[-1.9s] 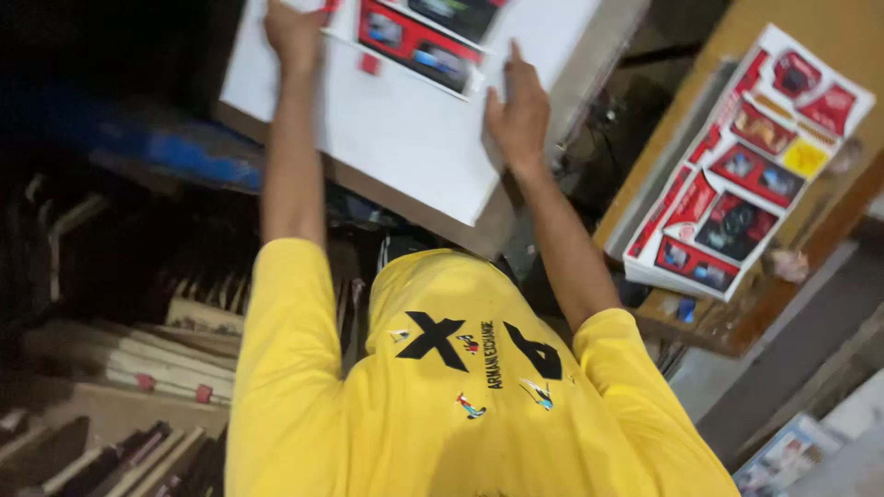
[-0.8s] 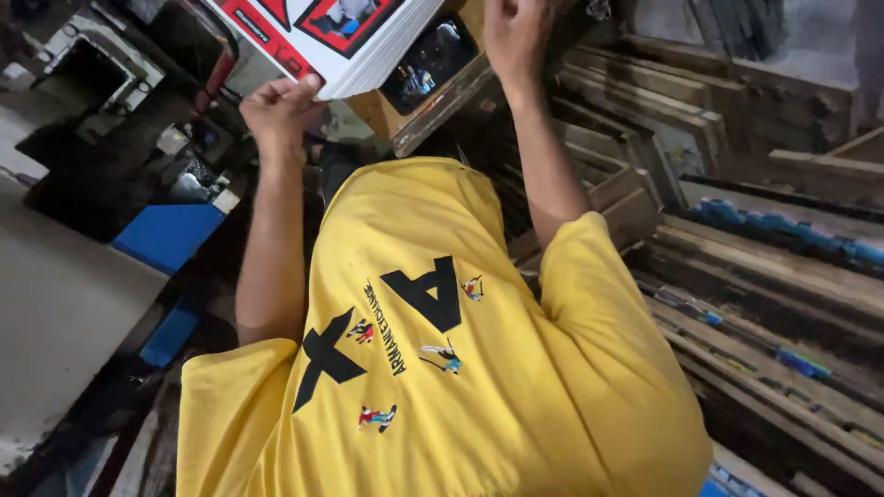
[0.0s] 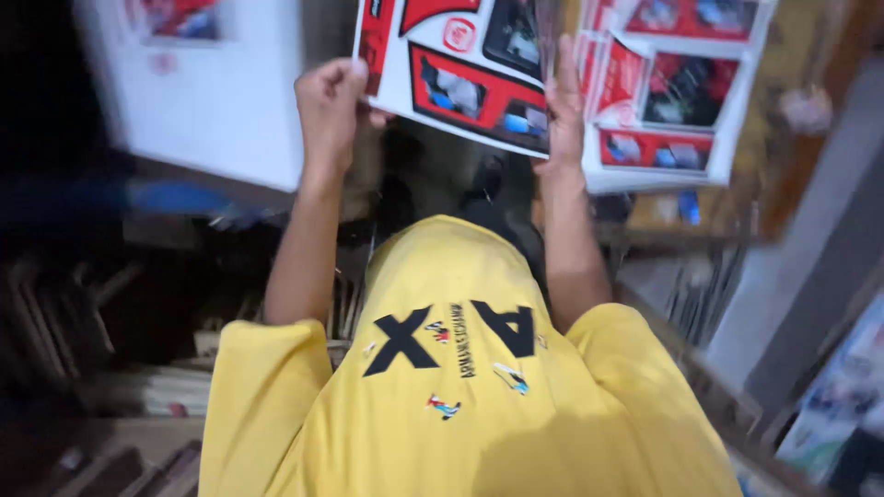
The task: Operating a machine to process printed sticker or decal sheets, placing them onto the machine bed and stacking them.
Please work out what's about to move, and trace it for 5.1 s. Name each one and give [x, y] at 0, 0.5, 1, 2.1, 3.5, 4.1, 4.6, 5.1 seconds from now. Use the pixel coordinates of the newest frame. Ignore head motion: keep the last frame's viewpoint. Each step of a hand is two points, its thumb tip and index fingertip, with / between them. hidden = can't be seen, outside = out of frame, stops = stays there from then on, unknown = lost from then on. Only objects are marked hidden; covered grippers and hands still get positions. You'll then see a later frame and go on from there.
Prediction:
red printed decal sheet: [463, 62] [295, 5] hidden hidden hidden hidden hidden hidden
red printed decal sheet: [670, 69] [670, 69] [670, 69] [593, 127] hidden hidden hidden hidden
red printed decal sheet: hidden hidden hidden hidden [615, 144] [584, 134] [603, 120] outside
left hand: [364, 65]/[379, 74] [210, 26]/[206, 38] [251, 105]/[272, 122] [556, 86]/[556, 95] [367, 101]/[371, 117] [540, 135]/[532, 142] [601, 87]/[596, 92] [280, 14]/[285, 27]
right hand: [545, 81]/[556, 36] [344, 2]/outside [436, 186]/[431, 167] unknown

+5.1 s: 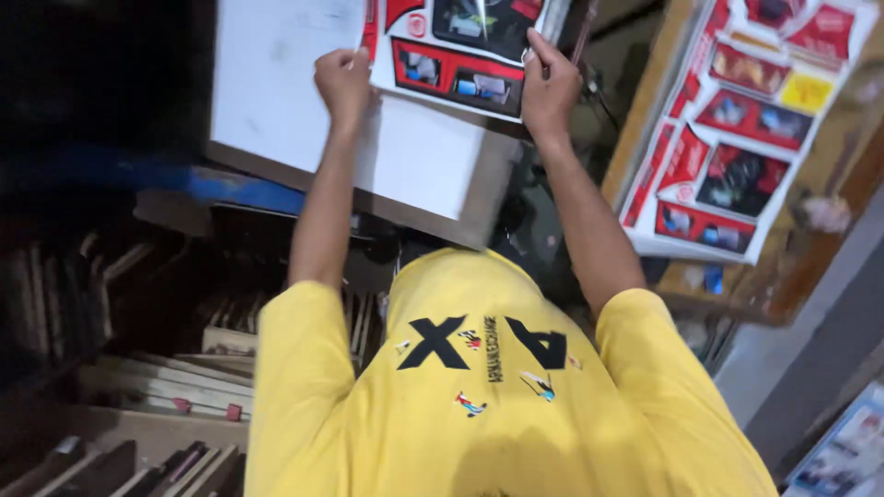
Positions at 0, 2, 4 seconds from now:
red printed decal sheet: [746, 124] [664, 210] hidden
left hand: [360, 52]/[361, 62] [636, 171]/[636, 172] [588, 203]/[581, 180]
right hand: [530, 54]/[531, 29] [649, 219]/[648, 221] [609, 268]/[612, 245]

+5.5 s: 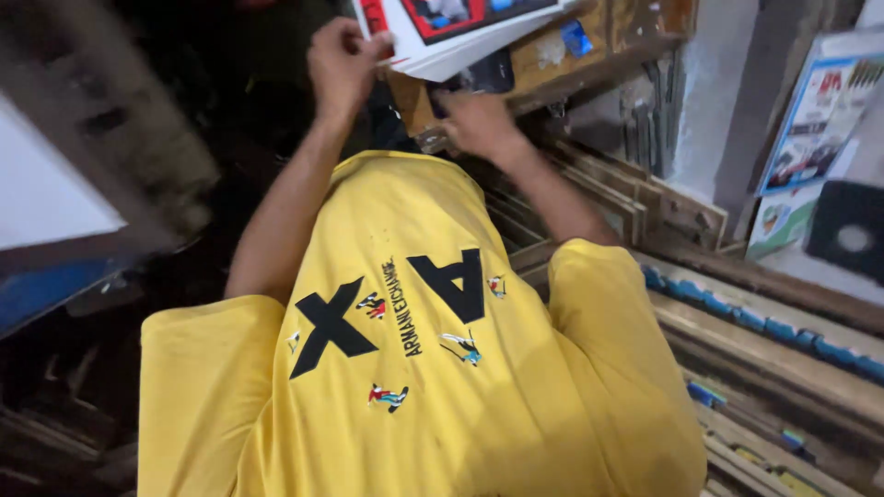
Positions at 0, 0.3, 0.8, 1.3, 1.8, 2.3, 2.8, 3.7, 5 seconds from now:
red printed decal sheet: [449, 19] [430, 33] [350, 26] [282, 29] outside outside hidden hidden hidden
left hand: [386, 36]/[369, 43] [378, 23]/[367, 40] [251, 38]/[244, 17] [163, 16]/[193, 23] outside outside outside [341, 23]/[332, 41] outside
right hand: [442, 132]/[439, 102] [417, 144]/[413, 116] [471, 55]/[442, 23] [387, 64]/[400, 21] outside outside [300, 144]/[281, 121] outside outside

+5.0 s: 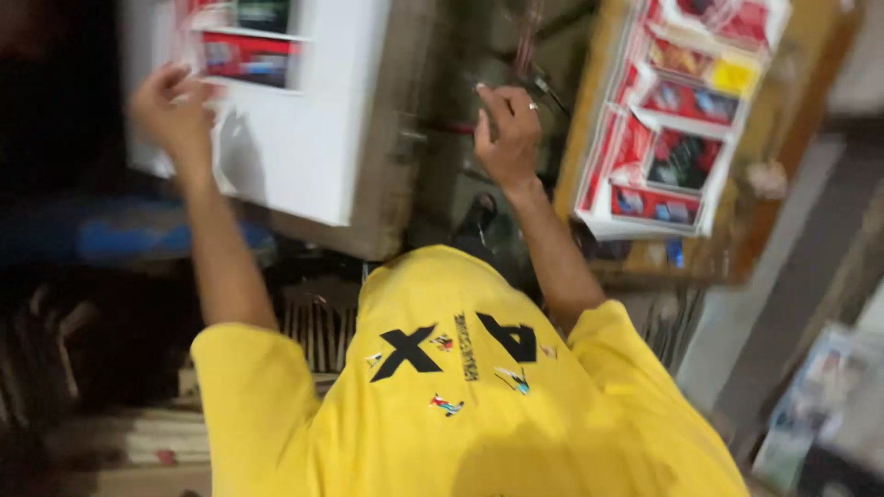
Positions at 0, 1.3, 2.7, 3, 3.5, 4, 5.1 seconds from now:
red printed decal sheet: [684, 108] [666, 181] hidden hidden hidden hidden hidden
red printed decal sheet: hidden [633, 192] [633, 192] [633, 192] [568, 175] [551, 103] hidden
left hand: [200, 82]/[196, 82] [624, 152]/[623, 146] [444, 136]/[447, 149] [583, 198]/[579, 179] [587, 178]/[571, 183] [553, 132]/[554, 126] [292, 109]/[305, 126]
right hand: [486, 112]/[486, 82] [634, 196]/[649, 180] [510, 224]/[508, 204] [581, 254]/[579, 237] [685, 206]/[688, 200] [633, 150]/[620, 128] [541, 160]/[569, 125]

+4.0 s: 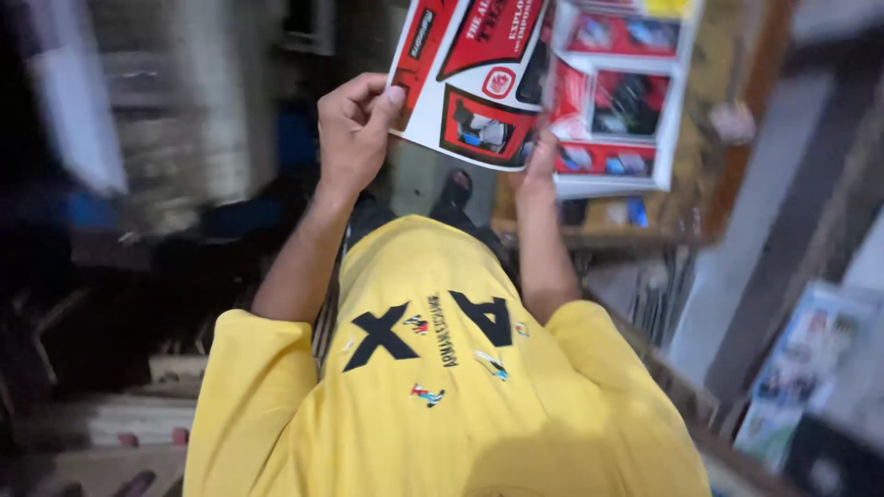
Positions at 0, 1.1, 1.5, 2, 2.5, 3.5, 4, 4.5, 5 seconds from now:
red printed decal sheet: [622, 76] [622, 76] [622, 76] [607, 130] [479, 77] outside stops
red printed decal sheet: hidden hidden hidden hidden [617, 71] [617, 71] [617, 71] [597, 132] [407, 22]
left hand: [395, 91]/[403, 84] [116, 91]/[139, 107] [493, 185]/[489, 187] [486, 146]/[498, 161] [402, 87]/[414, 100] [68, 95]/[68, 98] [481, 180]/[480, 182] [548, 127]/[546, 137] [309, 51]/[321, 61]
right hand: [538, 107]/[525, 85] [445, 127]/[465, 87] [490, 151]/[502, 118] [501, 145]/[517, 111] [541, 112]/[536, 89] [456, 96]/[460, 57] [497, 148]/[521, 111] [605, 156]/[625, 152] [498, 77]/[497, 44]

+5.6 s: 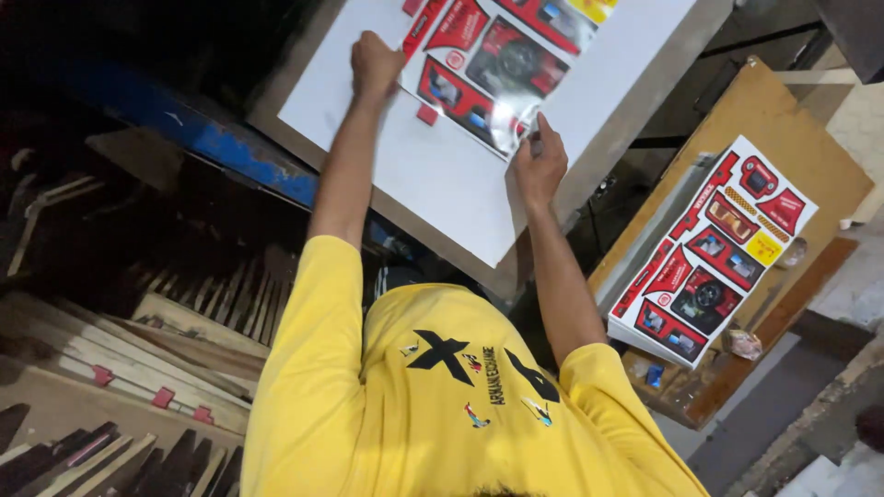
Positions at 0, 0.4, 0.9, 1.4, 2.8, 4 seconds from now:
red printed decal sheet: [504, 58] outside hidden hidden hidden hidden
red printed decal sheet: [716, 251] [716, 251] [716, 251] [722, 255] [430, 77] hidden
red printed decal sheet: hidden hidden hidden hidden [726, 311] [701, 334]
left hand: [401, 47]/[381, 46] [432, 124]/[429, 122] [641, 320]/[639, 315] [664, 296]/[660, 282] [406, 126]/[402, 121] [659, 296]/[649, 289]
right hand: [527, 139]/[542, 112] [639, 264]/[655, 252] [631, 291]/[657, 271] [681, 323]/[698, 322] [575, 226]/[594, 206] unknown

